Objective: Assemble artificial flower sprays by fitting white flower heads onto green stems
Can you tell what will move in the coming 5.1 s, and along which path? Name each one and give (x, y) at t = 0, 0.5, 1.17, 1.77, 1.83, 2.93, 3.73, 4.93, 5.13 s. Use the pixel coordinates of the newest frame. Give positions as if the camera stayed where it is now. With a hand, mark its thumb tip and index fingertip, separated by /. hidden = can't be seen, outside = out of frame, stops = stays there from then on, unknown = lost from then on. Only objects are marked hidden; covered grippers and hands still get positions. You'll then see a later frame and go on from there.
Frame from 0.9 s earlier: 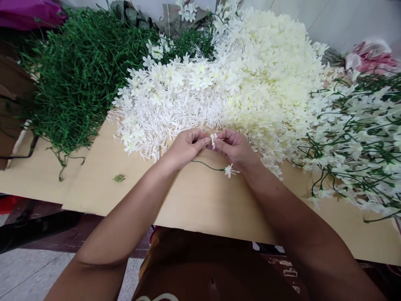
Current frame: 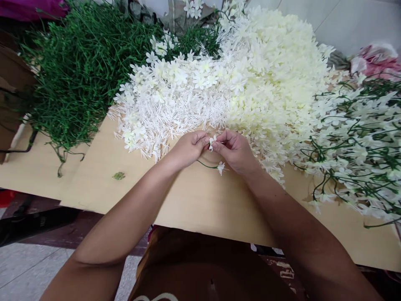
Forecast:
white flower head: hidden hidden hidden hidden hidden hidden (217, 135) (210, 132) (209, 133)
left hand: (209, 139)/(205, 149) (209, 141)/(204, 151) (219, 137)/(210, 151) (220, 141)/(204, 151) (219, 140)/(202, 151) (220, 136)/(214, 148) (213, 140)/(215, 134) (206, 131)/(206, 133) (207, 131)/(206, 132)
right hand: (205, 146)/(215, 145) (201, 146)/(213, 148) (216, 139)/(218, 142) (208, 144)/(216, 144) (207, 145)/(215, 144) unknown

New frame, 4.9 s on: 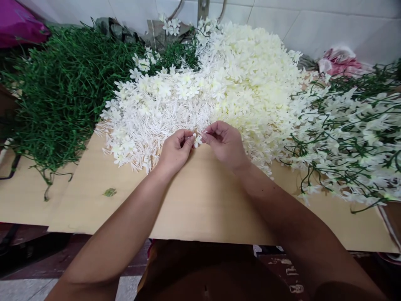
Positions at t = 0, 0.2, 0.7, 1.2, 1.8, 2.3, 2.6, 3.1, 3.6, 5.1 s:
white flower head: (197, 140) (197, 140) (196, 141) (199, 138) (200, 144) (204, 151) (200, 155) (200, 155) (204, 154) (205, 154)
left hand: (194, 138)/(194, 140) (195, 138)/(195, 139) (194, 139)/(194, 138) (198, 134)/(196, 133) (203, 144)/(198, 146) (198, 148)/(197, 149) (117, 106)/(121, 103) (88, 97)/(90, 97) (51, 20)/(69, 33) (209, 153)/(197, 162)
right hand: (202, 136)/(205, 137) (201, 139)/(202, 140) (200, 141)/(200, 145) (198, 139)/(207, 139) (196, 144)/(202, 139) (200, 150)/(207, 152) (196, 155)/(205, 155) (195, 156)/(204, 156) (201, 153)/(207, 153) (201, 157)/(211, 156)

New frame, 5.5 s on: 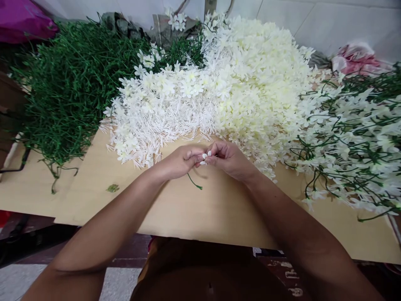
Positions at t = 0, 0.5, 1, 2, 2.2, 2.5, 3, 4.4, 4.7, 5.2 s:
white flower head: (206, 157) (206, 156) (210, 153) (208, 157) (209, 163) (206, 170) (202, 168) stops
green forked stem: (191, 178) (189, 180) (190, 176) (196, 177) (190, 182) (184, 184) (181, 184) (182, 179) stops
white flower head: hidden hidden hidden hidden hidden hidden hidden hidden (209, 119) (210, 138)
left hand: (212, 155)/(198, 166) (210, 154)/(199, 166) (209, 150)/(202, 163) (205, 153)/(200, 164) (205, 158)/(200, 167) (200, 164)/(191, 172) (197, 160)/(191, 168) (216, 119)/(215, 120) (209, 122)/(209, 118) (208, 138)/(208, 136)
right hand: (201, 162)/(212, 159) (205, 161)/(209, 157) (207, 156)/(213, 155) (204, 159)/(212, 156) (208, 166)/(212, 161) (219, 148)/(215, 149) (191, 136)/(188, 140) (225, 148)/(217, 149) (222, 136)/(219, 138) (217, 137)/(217, 139)

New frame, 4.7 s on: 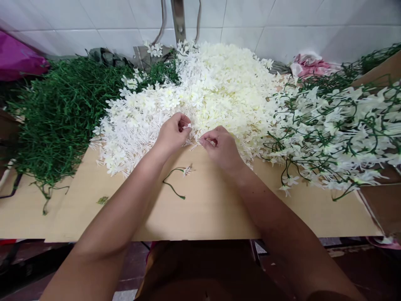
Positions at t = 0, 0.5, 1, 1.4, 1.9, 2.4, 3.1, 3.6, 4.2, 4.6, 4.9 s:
green forked stem: (165, 182) (165, 182) (165, 182) (165, 182) (165, 182) (165, 182) (165, 182) (165, 182) (165, 182) (165, 182) (177, 186)
white flower head: (189, 127) (191, 143) (191, 143) (191, 143) (191, 143) (191, 144) (192, 145) (193, 145) (192, 145) (193, 144) (195, 143)
left hand: (189, 129)/(188, 126) (189, 144)/(189, 142) (188, 147)/(189, 141) (188, 149)/(191, 142) (188, 148)/(190, 141) (188, 149)/(190, 142) (190, 150)/(193, 142) (189, 148)/(193, 140) (188, 146)/(190, 146) (178, 190)/(182, 189) (180, 189)/(180, 195)
right hand: (201, 140)/(199, 142) (196, 141)/(196, 143) (198, 141)/(197, 144) (196, 145)/(196, 147) (196, 144)/(197, 146) (195, 146)/(195, 147) (194, 147)/(196, 147) (193, 147)/(196, 147) stops

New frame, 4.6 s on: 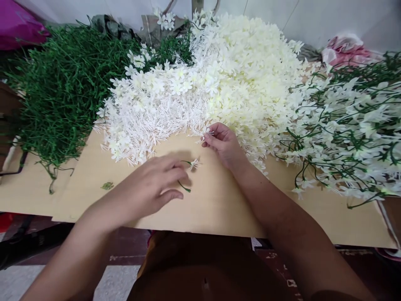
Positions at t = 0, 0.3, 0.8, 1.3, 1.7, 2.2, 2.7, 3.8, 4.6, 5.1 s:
white flower head: (195, 164) (195, 164) (196, 171) (191, 171) (188, 172) (186, 177) (189, 175) (189, 169) (186, 171) (208, 162)
green forked stem: (180, 183) (183, 177) (181, 165) (178, 166) (177, 170) (174, 173) (175, 172) (175, 171) (175, 170) (181, 164)
white flower head: (204, 135) (206, 133) (204, 137) (199, 139) (195, 146) (196, 152) (195, 154) (195, 148) (190, 148) (202, 141)
left hand: (184, 183)/(189, 181) (186, 181)/(185, 187) (199, 140)/(189, 143) (198, 143)/(191, 144) (198, 145)/(191, 148) (193, 152)/(192, 153) (193, 149)/(191, 151) (198, 146)/(188, 155) (201, 145)/(187, 156) (195, 136)/(190, 153)
right hand: (200, 136)/(208, 135) (202, 136)/(207, 133) (203, 137)/(207, 136) (198, 142)/(203, 141) (191, 148)/(203, 146) (192, 156)/(203, 152) (192, 155)/(201, 156) (190, 154)/(200, 150) (185, 153)/(197, 148) (201, 142)/(204, 141)

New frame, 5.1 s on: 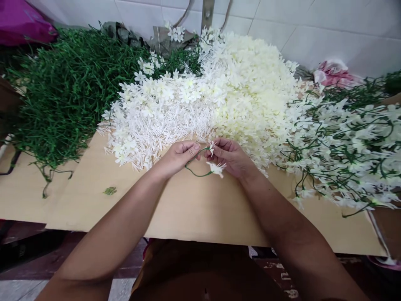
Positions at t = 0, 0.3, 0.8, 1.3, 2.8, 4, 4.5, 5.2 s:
white flower head: (216, 169) (207, 182) (204, 175) hidden hidden hidden hidden hidden
left hand: (206, 144)/(198, 160) (211, 155)/(201, 162) (210, 148)/(198, 159) (206, 151)/(205, 161) (205, 153)/(204, 163) (202, 152)/(204, 146) (201, 145)/(201, 143) (196, 143)/(196, 142)
right hand: (212, 150)/(212, 148) (204, 156)/(208, 153) (211, 154)/(221, 153) unknown

